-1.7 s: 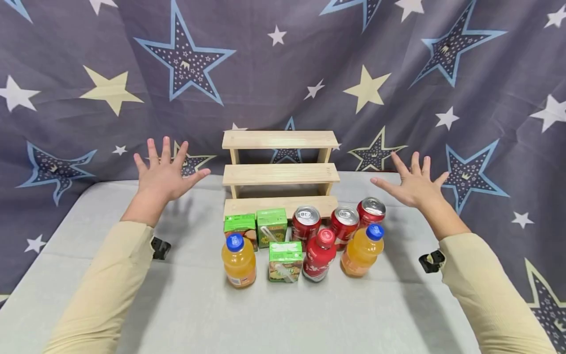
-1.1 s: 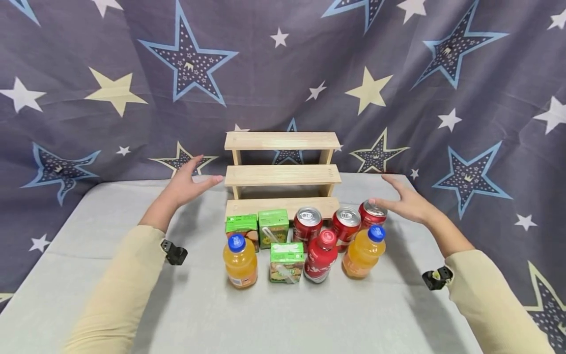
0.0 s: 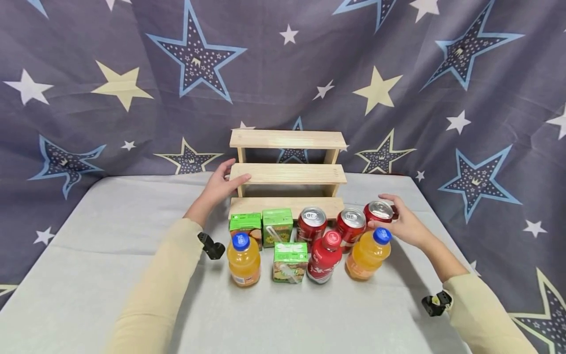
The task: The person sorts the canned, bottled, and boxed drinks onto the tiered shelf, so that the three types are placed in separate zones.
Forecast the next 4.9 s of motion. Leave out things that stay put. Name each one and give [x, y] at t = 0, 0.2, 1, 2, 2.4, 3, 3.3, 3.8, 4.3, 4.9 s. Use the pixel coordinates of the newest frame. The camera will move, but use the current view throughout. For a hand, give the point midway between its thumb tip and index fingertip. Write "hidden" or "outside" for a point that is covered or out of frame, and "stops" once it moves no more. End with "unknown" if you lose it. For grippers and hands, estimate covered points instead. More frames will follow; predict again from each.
red cola can: [377, 215] [377, 215] [377, 215] [384, 192] [378, 178] [357, 157] [340, 145] [312, 132] [286, 123] [268, 124]
right hand: [368, 208] [370, 211] [369, 212] [383, 180] [376, 164] [353, 143] [336, 131] [305, 116] [279, 108] [262, 108]

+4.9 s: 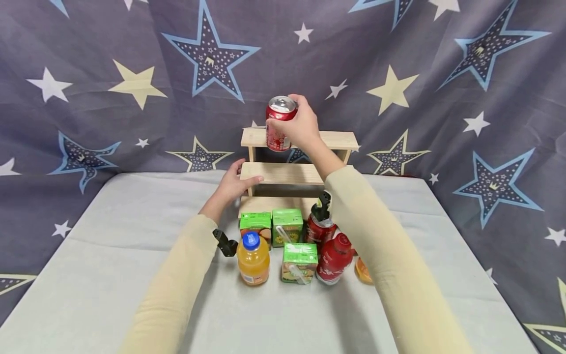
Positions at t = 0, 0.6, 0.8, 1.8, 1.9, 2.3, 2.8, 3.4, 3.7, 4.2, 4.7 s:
right hand: [274, 108] [273, 102] [274, 100] [290, 103] [295, 102] [308, 111] [323, 138] [345, 193] [352, 208] [352, 219] [349, 222]

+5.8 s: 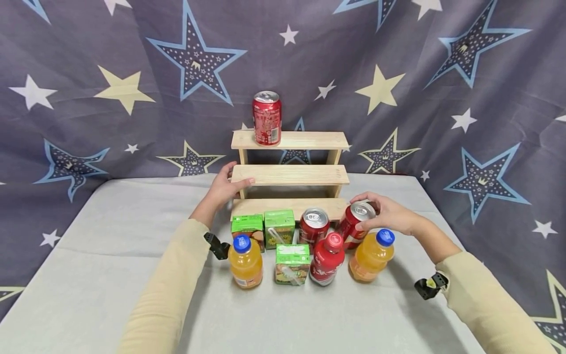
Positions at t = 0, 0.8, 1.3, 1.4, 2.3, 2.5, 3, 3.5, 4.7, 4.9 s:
red cola can: [356, 223] [362, 200] [359, 178] [358, 174] [335, 142] [333, 139] [324, 130] [311, 125] [301, 120] [300, 119]
right hand: [348, 214] [359, 185] [356, 163] [354, 158] [330, 126] [327, 122] [317, 113] [305, 107] [297, 101] [296, 100]

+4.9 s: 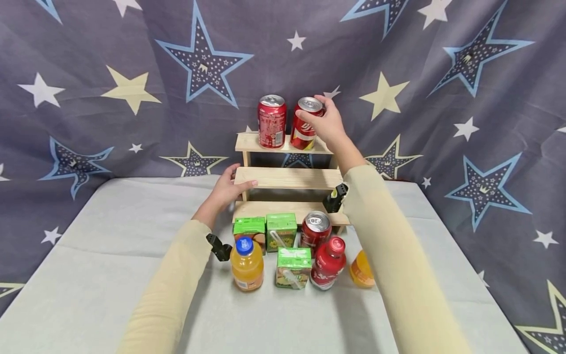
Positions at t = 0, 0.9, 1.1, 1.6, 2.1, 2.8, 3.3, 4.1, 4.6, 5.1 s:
right hand: [301, 104] [297, 106] [296, 106] [297, 107] [305, 113] [316, 132] [322, 152] [335, 193] [327, 208] [318, 215]

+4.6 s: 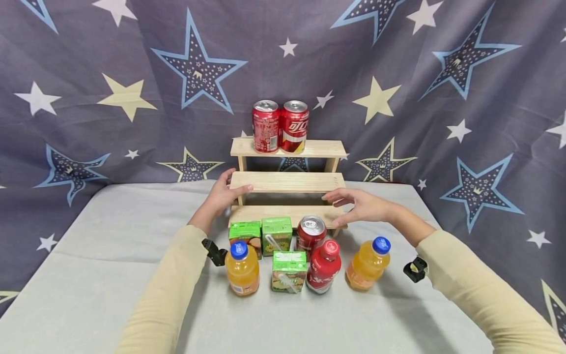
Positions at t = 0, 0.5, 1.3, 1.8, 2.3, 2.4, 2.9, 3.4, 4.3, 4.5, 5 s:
red cola can: [310, 234] [310, 234] [310, 234] [310, 234] [312, 235] [313, 235] [320, 228] [334, 217] [355, 190] [356, 181] [354, 164]
right hand: [321, 210] [313, 218] [305, 226] [303, 227] [305, 230] [307, 229] [316, 220] [331, 206] [353, 176] [354, 168] [351, 151]

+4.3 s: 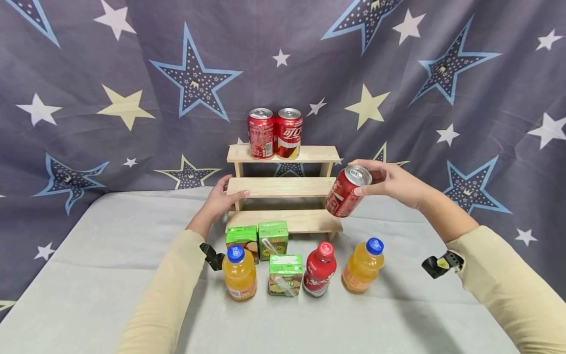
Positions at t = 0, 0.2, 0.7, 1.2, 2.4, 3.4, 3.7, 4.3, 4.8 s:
red cola can: [348, 192] [348, 183] [346, 167] [339, 151] [322, 136] [317, 133] stops
right hand: [346, 179] [346, 171] [343, 155] [333, 137] [319, 121] [314, 121] [312, 120] unknown

